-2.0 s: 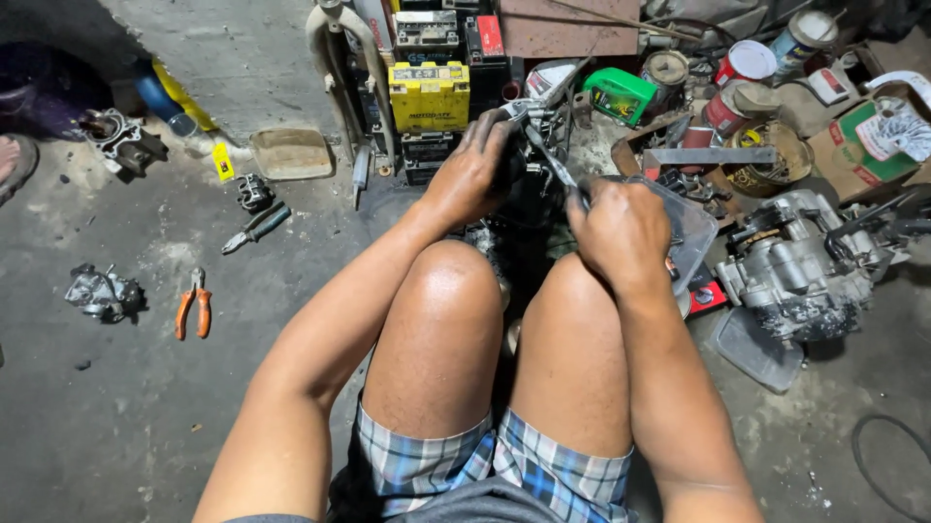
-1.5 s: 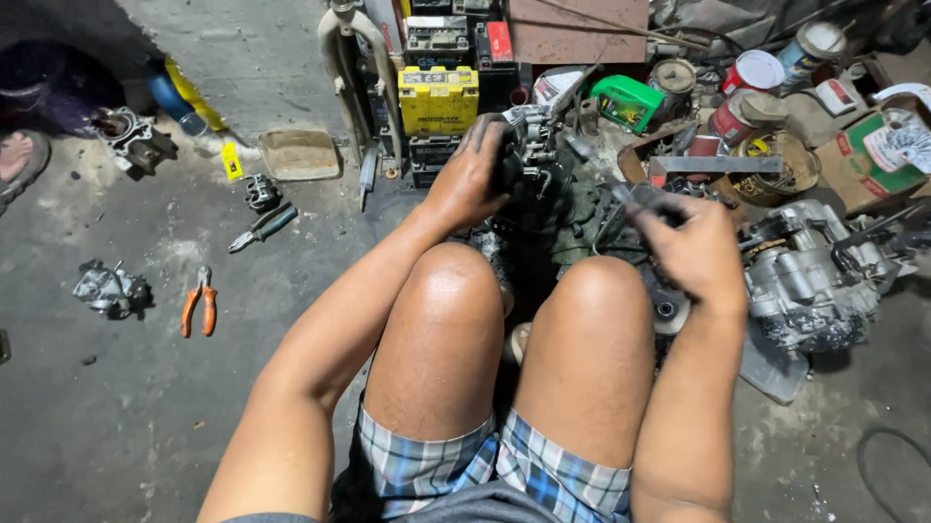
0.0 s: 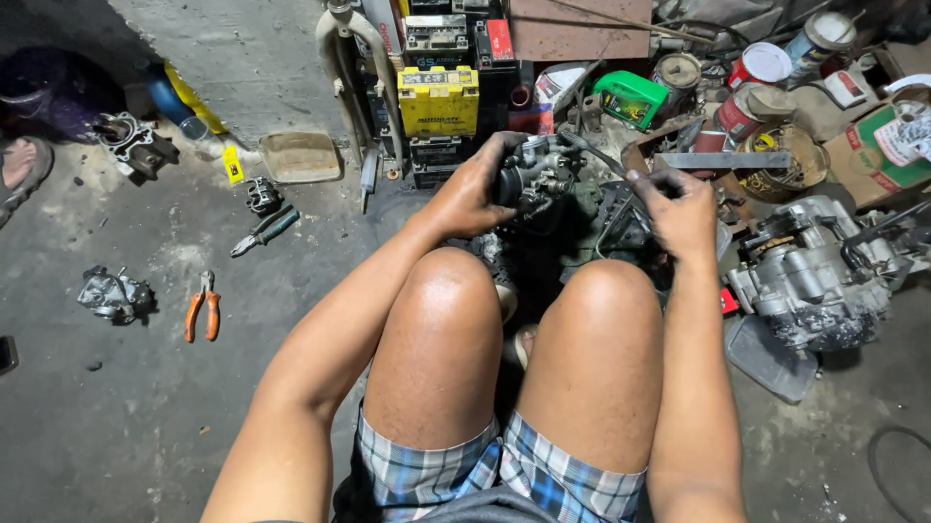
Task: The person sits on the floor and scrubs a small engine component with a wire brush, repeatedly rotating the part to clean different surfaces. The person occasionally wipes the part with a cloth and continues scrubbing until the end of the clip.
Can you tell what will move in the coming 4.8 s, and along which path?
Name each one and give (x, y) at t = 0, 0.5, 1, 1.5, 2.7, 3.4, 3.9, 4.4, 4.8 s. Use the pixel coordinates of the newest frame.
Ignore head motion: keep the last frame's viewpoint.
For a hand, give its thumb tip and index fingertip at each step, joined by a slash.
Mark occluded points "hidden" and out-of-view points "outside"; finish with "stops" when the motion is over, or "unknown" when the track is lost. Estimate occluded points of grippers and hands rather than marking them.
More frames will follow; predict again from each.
metal carburetor with black cap: (535, 173) (541, 173) (544, 175) (547, 176) (543, 171) (532, 157) (527, 156) (519, 150) (512, 139)
small green-handled brush: (614, 164) (617, 169) (617, 168) (617, 166) (616, 170) (621, 179) (628, 180) (604, 206) (620, 194)
left hand: (514, 210)/(522, 148) (514, 212)/(527, 150) (519, 210)/(533, 150) (516, 215)/(534, 154) (522, 211)/(531, 148) (521, 200)/(516, 145) (524, 192)/(503, 140) (525, 182)/(498, 132) (515, 159)/(484, 134)
right hand: (635, 179)/(644, 187) (637, 182)/(642, 189) (638, 182)/(642, 193) (633, 181)/(638, 190) (632, 186)/(636, 192) (639, 197)/(643, 198) (647, 190)/(653, 196) (607, 215)/(620, 198) (629, 204)/(641, 196)

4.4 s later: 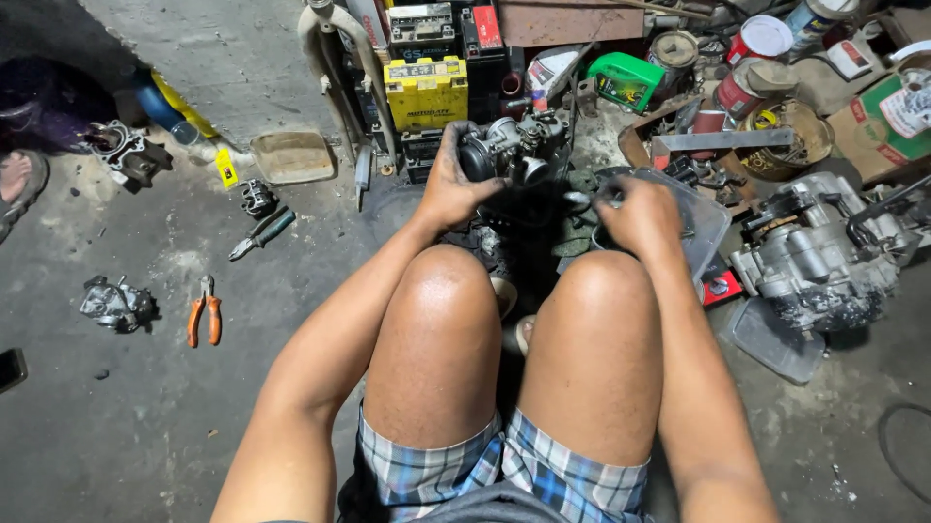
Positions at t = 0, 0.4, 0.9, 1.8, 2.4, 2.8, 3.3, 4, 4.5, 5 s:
metal carburetor with black cap: (506, 147) (498, 137) (498, 144) (500, 128) (487, 128) (494, 135) (504, 134) (500, 128) (490, 124) (485, 128)
small green-handled brush: (596, 199) (612, 186) (594, 168) (610, 174) (619, 171) (588, 157) (588, 156) (583, 159) (583, 191) (602, 180)
left hand: (514, 179)/(484, 130) (501, 157)/(470, 132) (499, 157)/(477, 145) (477, 133)/(469, 131) (444, 115)/(471, 133) (455, 118)/(486, 136) (468, 121)/(488, 139) (464, 117)/(489, 129) (450, 125)/(479, 128) (461, 129)/(479, 135)
right hand: (600, 208)/(613, 189) (622, 196)/(633, 187) (609, 176)/(613, 181) (622, 187)/(626, 186) (627, 178)/(637, 180) (590, 163)/(599, 168) (586, 161)/(596, 166) (586, 165)/(595, 177) (594, 201)/(601, 196) (609, 187)/(622, 189)

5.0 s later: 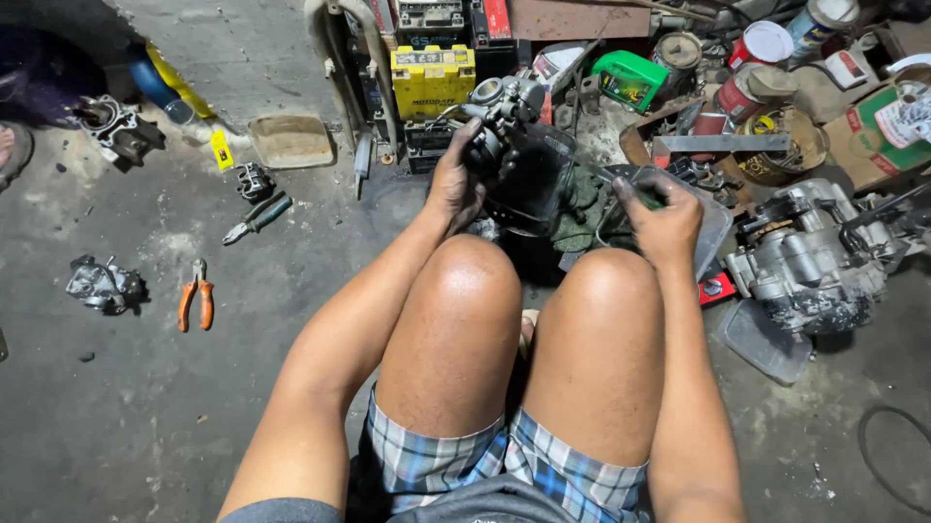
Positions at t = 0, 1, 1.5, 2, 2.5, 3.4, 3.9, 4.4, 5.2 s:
metal carburetor with black cap: (499, 119) (505, 122) (512, 123) (512, 119) (506, 115) (515, 125) (503, 125) (512, 133) (503, 129)
small green-handled brush: (612, 179) (587, 170) (582, 170) (583, 170) (585, 168) (584, 198) (618, 180) (599, 172) (611, 172)
right hand: (619, 185)/(632, 188) (592, 178)/(602, 180) (587, 175)/(593, 180) (590, 177)/(595, 185) (596, 178)/(597, 187) (595, 211)/(597, 202) (626, 190)/(630, 184) (616, 189)/(619, 183) (632, 189)/(634, 186)

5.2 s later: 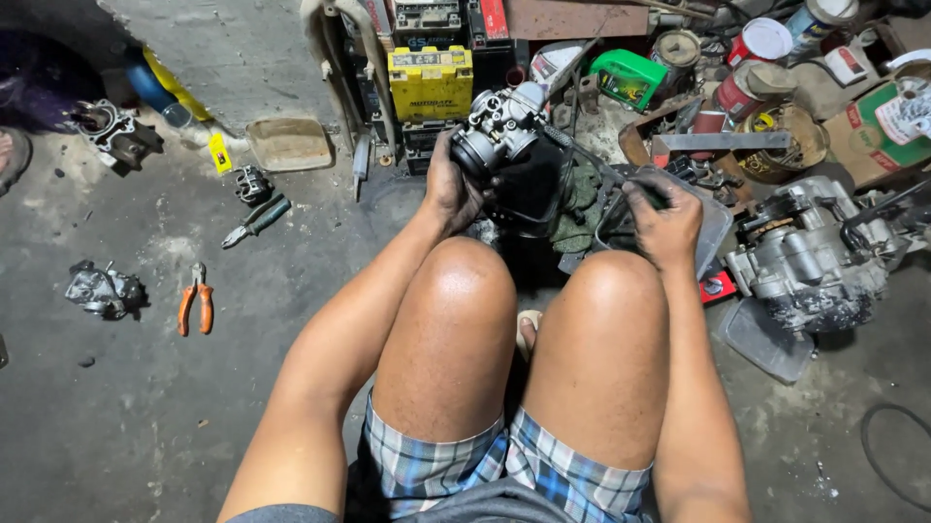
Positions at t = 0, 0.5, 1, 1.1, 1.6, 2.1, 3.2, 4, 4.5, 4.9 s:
metal carburetor with black cap: (499, 129) (500, 131) (508, 128) (500, 127) (500, 125) (496, 128) (509, 118) (530, 111) (534, 120) (530, 131)
small green-handled brush: (608, 171) (602, 188) (585, 191) (613, 198) (580, 209) (572, 218) hidden (632, 120) (614, 140) (603, 157)
left hand: (456, 118)/(484, 134) (456, 115)/(487, 134) (466, 119)/(492, 131) (455, 118)/(486, 131) (458, 124)/(477, 127) (457, 124)/(474, 129) (469, 117)/(482, 123) (513, 131)/(491, 116) (537, 148)/(511, 129) (537, 160)/(508, 125)
right hand: (630, 188)/(632, 185) (612, 197)/(614, 188) (605, 198)/(596, 209) (619, 195)/(612, 203) (591, 217)/(591, 202) (559, 179)/(564, 159) (543, 205)/(557, 184) (640, 141)/(642, 133) (634, 157)/(628, 148) (630, 174)/(629, 156)

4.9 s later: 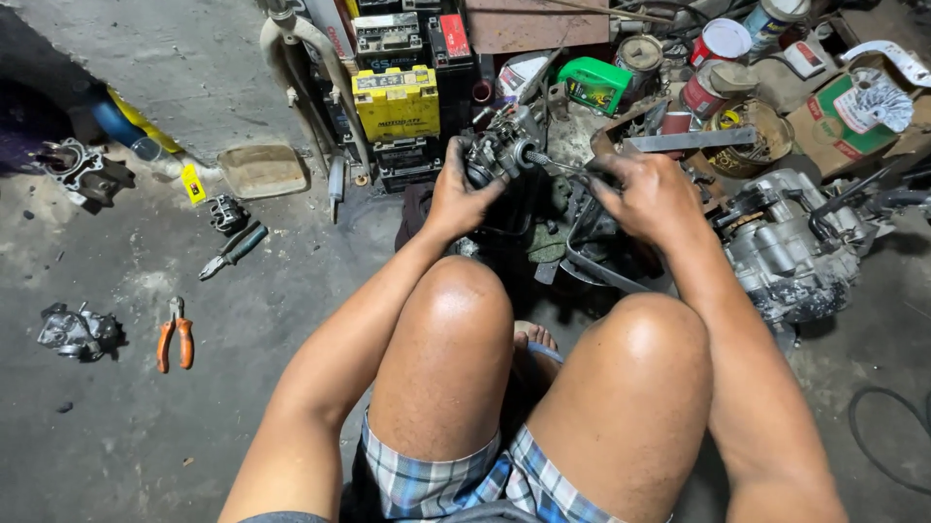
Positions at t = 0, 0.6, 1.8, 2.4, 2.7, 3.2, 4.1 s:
metal carburetor with black cap: (502, 150) (503, 150) (492, 148) (496, 152) (496, 152) (498, 154) (508, 171)
small green-handled brush: (573, 170) (558, 185) (547, 184) (553, 192) (552, 190) (553, 194) (579, 151)
left hand: (510, 177)/(480, 145) (497, 193)/(479, 151) (493, 198)/(473, 159) (493, 203)/(477, 163) (492, 206)/(476, 167) (491, 207)/(479, 169) (497, 211)/(500, 185)
right hand: (600, 185)/(597, 168) (579, 200)/(583, 196) (557, 201)/(559, 204) (560, 210)/(561, 204) (570, 208)/(571, 195) (562, 207)/(566, 230) (604, 171)/(597, 162)

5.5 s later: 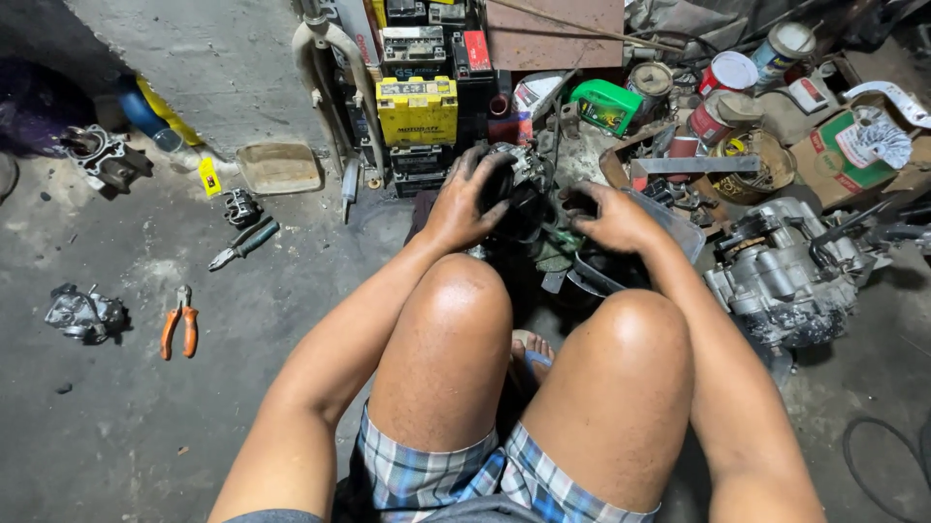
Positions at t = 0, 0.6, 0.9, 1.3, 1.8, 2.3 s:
small green-handled brush: (563, 232) (558, 231) (559, 219) (567, 204) stops
left hand: (504, 208)/(508, 158) (514, 195)/(502, 141) (518, 190)/(499, 135) (525, 192)/(504, 137) (524, 194)/(519, 138) (527, 190)/(519, 134)

